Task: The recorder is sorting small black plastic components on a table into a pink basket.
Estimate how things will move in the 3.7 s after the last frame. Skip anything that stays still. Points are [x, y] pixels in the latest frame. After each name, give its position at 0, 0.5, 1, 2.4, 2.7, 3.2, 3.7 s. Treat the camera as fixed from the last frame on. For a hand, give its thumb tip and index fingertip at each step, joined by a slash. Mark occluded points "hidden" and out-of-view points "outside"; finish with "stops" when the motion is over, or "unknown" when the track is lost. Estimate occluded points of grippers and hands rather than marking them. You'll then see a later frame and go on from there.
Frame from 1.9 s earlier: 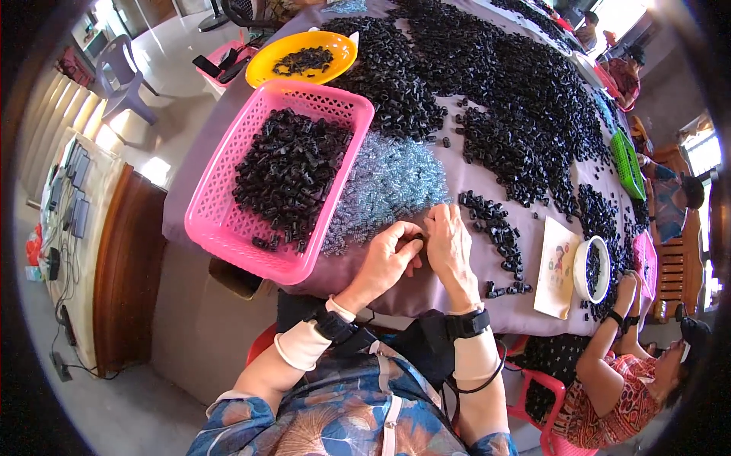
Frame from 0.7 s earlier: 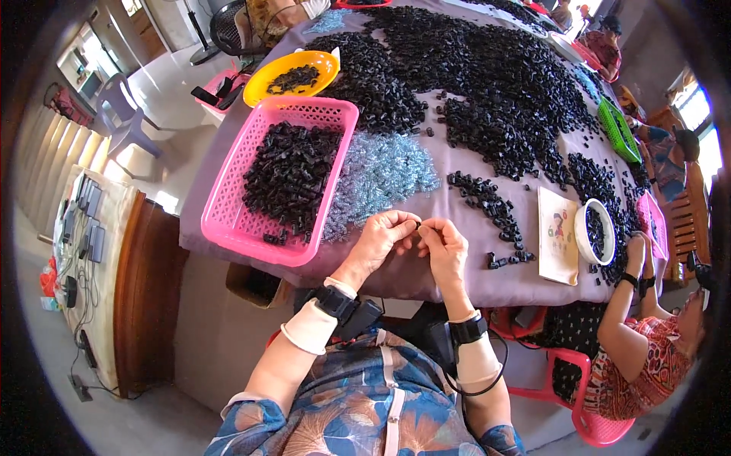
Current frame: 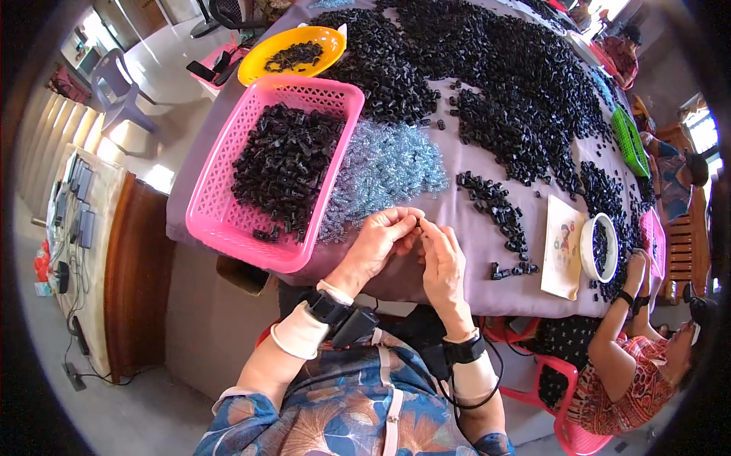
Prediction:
small black plastic component: [418, 222] [435, 229] [435, 230] [432, 228] [433, 229] [432, 233] [435, 234]
left hand: [412, 216]/[421, 216] [430, 222]/[436, 219] [430, 224]/[435, 221] [433, 230]/[438, 224] [431, 228]/[436, 221] [429, 225]/[434, 221] [433, 230]/[438, 228]
right hand: [427, 239]/[425, 224] [446, 238]/[446, 227] [447, 238]/[446, 231] [428, 241]/[438, 232] [430, 241]/[439, 235] [434, 239]/[439, 240] [430, 241]/[441, 244]

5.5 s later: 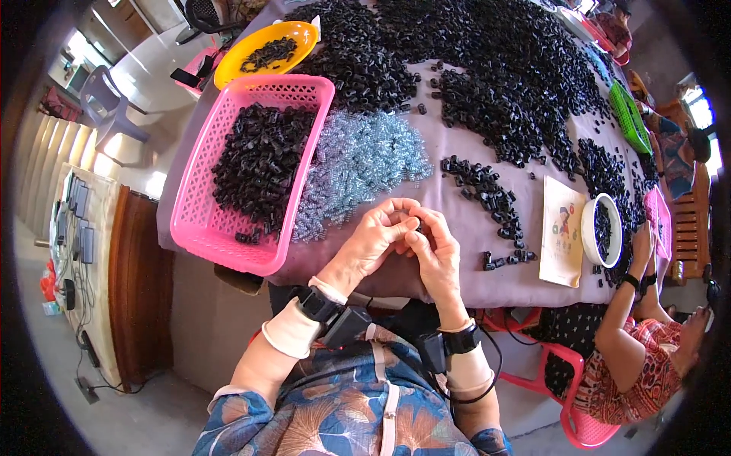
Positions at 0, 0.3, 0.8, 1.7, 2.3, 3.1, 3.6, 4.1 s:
right hand: [408, 235]/[411, 215] [409, 235]/[411, 218] [412, 232]/[412, 212] [409, 233]/[417, 219] [413, 229]/[426, 231] [411, 235]/[409, 219] stops

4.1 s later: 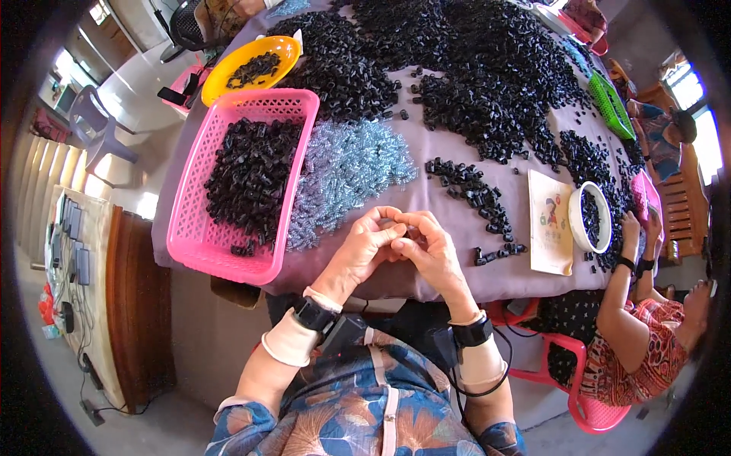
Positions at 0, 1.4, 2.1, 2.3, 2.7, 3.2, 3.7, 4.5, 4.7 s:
left hand: [401, 223]/[401, 215] [401, 327]/[402, 321] [380, 286]/[387, 275] [376, 284]/[383, 273] [376, 281]/[384, 270] [376, 284]/[386, 272] [374, 288]/[383, 275] [412, 369]/[417, 356] [416, 366]/[419, 354]
right hand: [397, 238]/[399, 224] [456, 246]/[454, 233] [459, 267]/[458, 255] [459, 267]/[459, 257] [459, 268]/[459, 256] [459, 266]/[458, 255] [457, 266]/[457, 255] [458, 266]/[456, 257] [451, 252]/[448, 244]

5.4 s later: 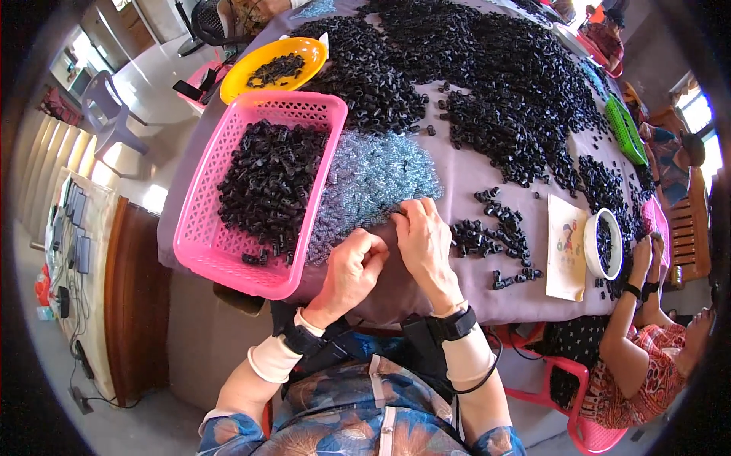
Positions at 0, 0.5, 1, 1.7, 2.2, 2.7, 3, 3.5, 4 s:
small black plastic component: hidden hidden hidden [445, 240] [445, 248] [445, 256] stops
tiny translucent blue plastic piece: hidden [403, 233] [409, 239] hidden hidden hidden hidden [447, 262] [445, 258]
left hand: [382, 253]/[380, 249] [386, 248]/[390, 235] [401, 240]/[402, 236] [442, 246]/[448, 235] [456, 257]/[462, 245] [441, 259]/[448, 252] [443, 263]/[451, 255] [438, 254]/[447, 247] [439, 251]/[445, 248]
right hand: [399, 214]/[405, 210] [410, 235]/[410, 227] [417, 244]/[419, 240] [462, 275]/[464, 269] [463, 276]/[467, 269] [460, 269]/[462, 265] [455, 269]/[458, 265] [451, 270]/[453, 265] [448, 265]/[452, 260]

